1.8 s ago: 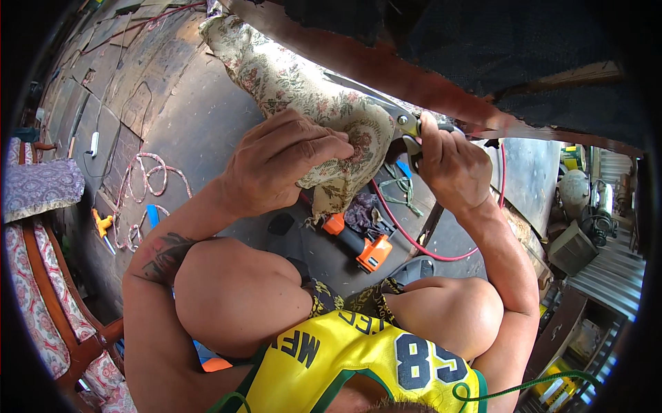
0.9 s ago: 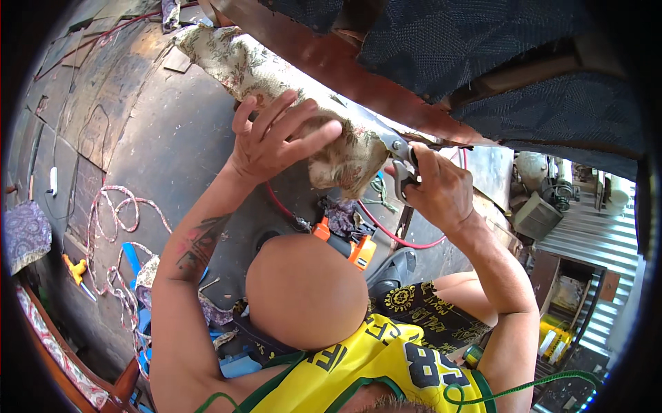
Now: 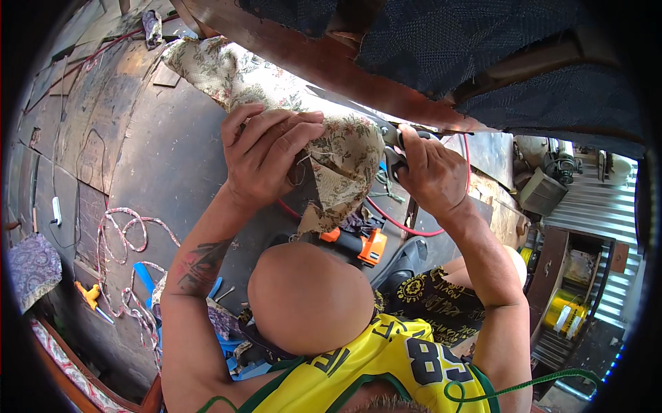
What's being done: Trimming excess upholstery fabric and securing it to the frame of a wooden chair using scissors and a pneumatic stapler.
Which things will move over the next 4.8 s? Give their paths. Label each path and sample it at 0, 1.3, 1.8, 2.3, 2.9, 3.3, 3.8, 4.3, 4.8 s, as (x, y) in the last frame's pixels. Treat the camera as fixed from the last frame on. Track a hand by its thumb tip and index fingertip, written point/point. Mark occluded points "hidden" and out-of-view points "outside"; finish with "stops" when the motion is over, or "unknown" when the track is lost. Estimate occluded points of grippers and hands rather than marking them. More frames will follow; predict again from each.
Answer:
large metal scissors: (386, 131) (364, 125) (338, 111) (338, 110) (315, 94) (317, 95) (313, 94) (302, 90) (315, 94)
strip of cream floral fabric: (295, 100) (286, 113) (265, 87) (272, 107) (260, 90) (259, 91) (260, 91) (257, 95) (254, 89)
left hand: (313, 144)/(317, 125) (266, 110)/(278, 101) (264, 105)/(273, 97) (247, 107)/(271, 93) (226, 93)/(249, 78) (226, 95)/(248, 78) (223, 97)/(245, 84) (229, 89)/(248, 74) (224, 92)/(238, 76)
right hand: (411, 156)/(404, 126) (380, 157)/(377, 121) (365, 146)/(364, 111) (370, 148)/(361, 116) (348, 126)/(347, 114) (352, 121)/(344, 86) (345, 130)/(340, 104) (331, 116)/(333, 114) (338, 133)/(341, 99)

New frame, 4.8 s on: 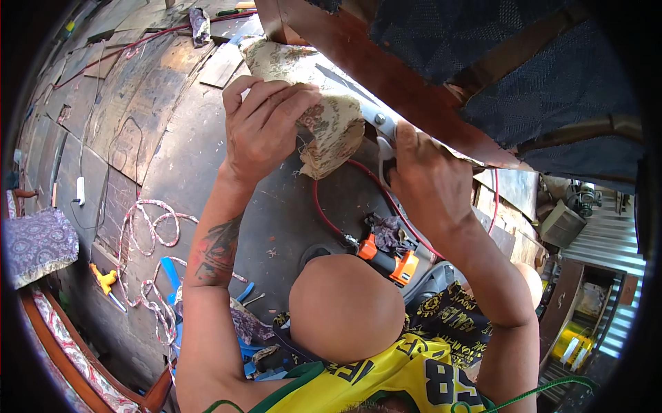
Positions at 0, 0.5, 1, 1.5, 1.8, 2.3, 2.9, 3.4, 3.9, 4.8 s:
large metal scissors: (380, 119) (387, 182) (398, 190) (403, 136) (373, 119) (358, 111) (361, 117) (358, 118) (361, 115) (323, 114)
strip of cream floral fabric: (326, 106) (281, 125) (303, 97) (294, 110) (297, 107) (298, 115) (301, 93) (299, 97) (297, 95) (286, 80)
left hand: (294, 104)/(313, 91) (228, 89)/(258, 73) (289, 69)/(294, 69) (286, 65)/(306, 71) (281, 70)/(304, 74) (284, 73)/(304, 77) (287, 59)/(298, 55) (286, 66)/(291, 70) (292, 67)/(290, 65) (283, 53)/(276, 52)
right hand: (396, 158)/(404, 127) (374, 235)/(389, 194) (396, 239)/(390, 195) (410, 185)/(423, 138) (385, 171)/(394, 121) (366, 164)/(384, 113) (369, 168)/(384, 121) (365, 168)/(382, 125) (372, 164)/(384, 121) (354, 123)/(307, 147)

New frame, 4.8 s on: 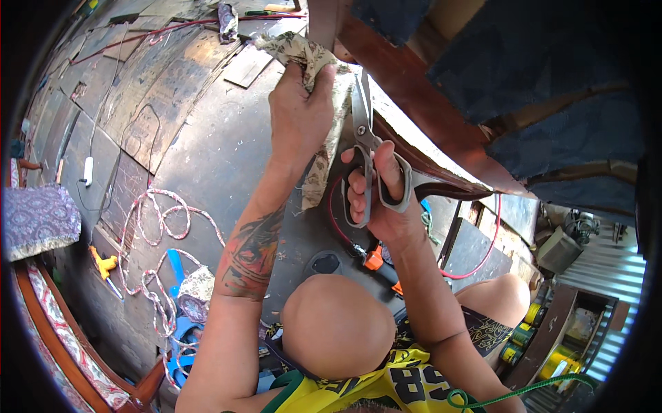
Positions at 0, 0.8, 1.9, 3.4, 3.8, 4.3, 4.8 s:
large metal scissors: (362, 131) (345, 231) (469, 247) (473, 244) (478, 254) (493, 235) (569, 222)
strip of cream floral fabric: (329, 93) (255, 154) (372, 199) (372, 199) (372, 199) (372, 199) hidden
left hand: (329, 67)/(320, 64) (235, 127)/(214, 122) (393, 157)/(386, 147) (435, 81)/(439, 74) (436, 129)/(443, 112) (501, 219)/(488, 214) (608, 193)/(613, 192)
right hand: (391, 144)/(341, 159) (343, 264)/(359, 252) (467, 266)/(475, 261) (468, 262)/(473, 261) (471, 265)/(475, 267) (485, 247)/(483, 239) (564, 221)/(557, 219)

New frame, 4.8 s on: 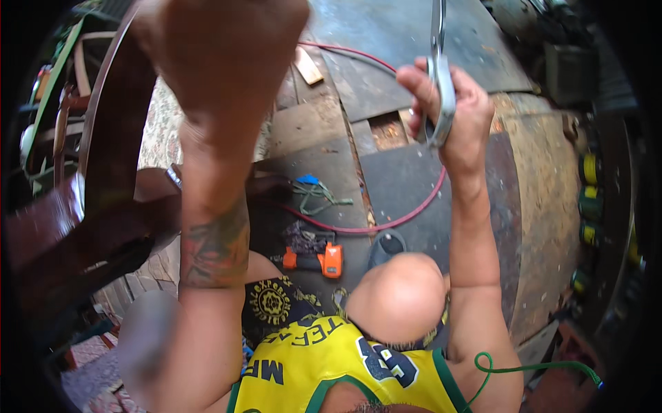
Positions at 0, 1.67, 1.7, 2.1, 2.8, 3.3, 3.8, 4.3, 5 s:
large metal scissors: (439, 54) outside outside outside outside outside outside outside outside
cream floral seat cover fabric: (163, 129) (163, 129) (163, 129) (163, 129) (163, 129) (223, 115) (231, 99) (220, 97) (226, 100)
left hand: outside (229, 2)/outside (230, 2)/outside outside (255, 21)/(265, 29) (252, 23)/(234, 30) (272, 11)/(260, 12) (269, 10)/(254, 10) (266, 15)/(255, 7)
right hand: (398, 74)/(410, 73) outside outside outside outside outside outside outside outside

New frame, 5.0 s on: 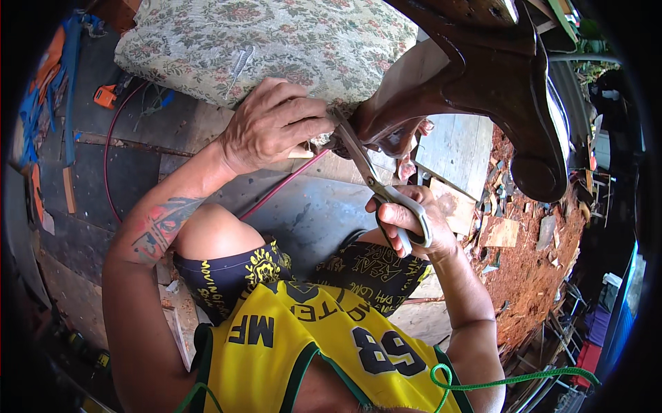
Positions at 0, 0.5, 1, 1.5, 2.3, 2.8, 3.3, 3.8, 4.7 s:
large metal scissors: (373, 183) (378, 183) (362, 178) (362, 194) (357, 153) (363, 152) (343, 135) (337, 135) (310, 113)
cream floral seat cover fabric: (274, 46) (271, 44) (263, 45) (264, 37) (275, 8) (278, 5) (329, 14) (322, 19) (322, 15)
left hand: (307, 131)/(329, 122) (295, 135)/(322, 128) (290, 126)/(311, 118) (303, 92)/(313, 83) (332, 77)/(339, 75) (339, 80)/(351, 62) (315, 79)/(313, 58) (296, 80)/(301, 54) (282, 76)/(265, 48)
right hand: (378, 208)/(372, 209) (388, 213)/(380, 211) (376, 202)/(358, 207) (345, 234)/(361, 212) (336, 183)/(369, 175) (349, 182)/(373, 171) (326, 169)/(358, 153) (336, 168)/(356, 148) (304, 153)/(331, 130)

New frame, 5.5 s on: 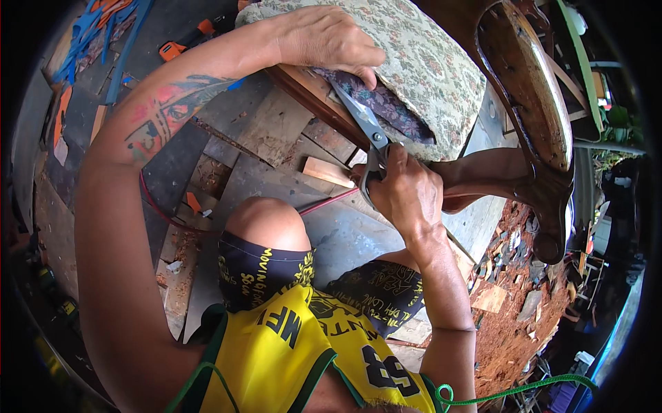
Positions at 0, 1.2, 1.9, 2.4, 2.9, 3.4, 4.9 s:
large metal scissors: (379, 138) (364, 115) (361, 109) (349, 96) (333, 75) (319, 53) (295, 43)
cream floral seat cover fabric: (414, 62) (397, 46) (392, 36) (387, 28) (391, 21) (391, 13) (361, 5)
left hand: (367, 82)/(359, 58) (312, 40)/(307, 31) (306, 27)/(306, 14) (314, 23)/(314, 8) (314, 17)/outside (322, 21)/outside (237, 4)/outside
right hand: (369, 165)/(394, 158) (354, 144)/(381, 136) (347, 141)/(380, 131) (336, 131)/(371, 121) (321, 112)/(358, 101) (310, 91)/(350, 72) (283, 80)/(323, 65)

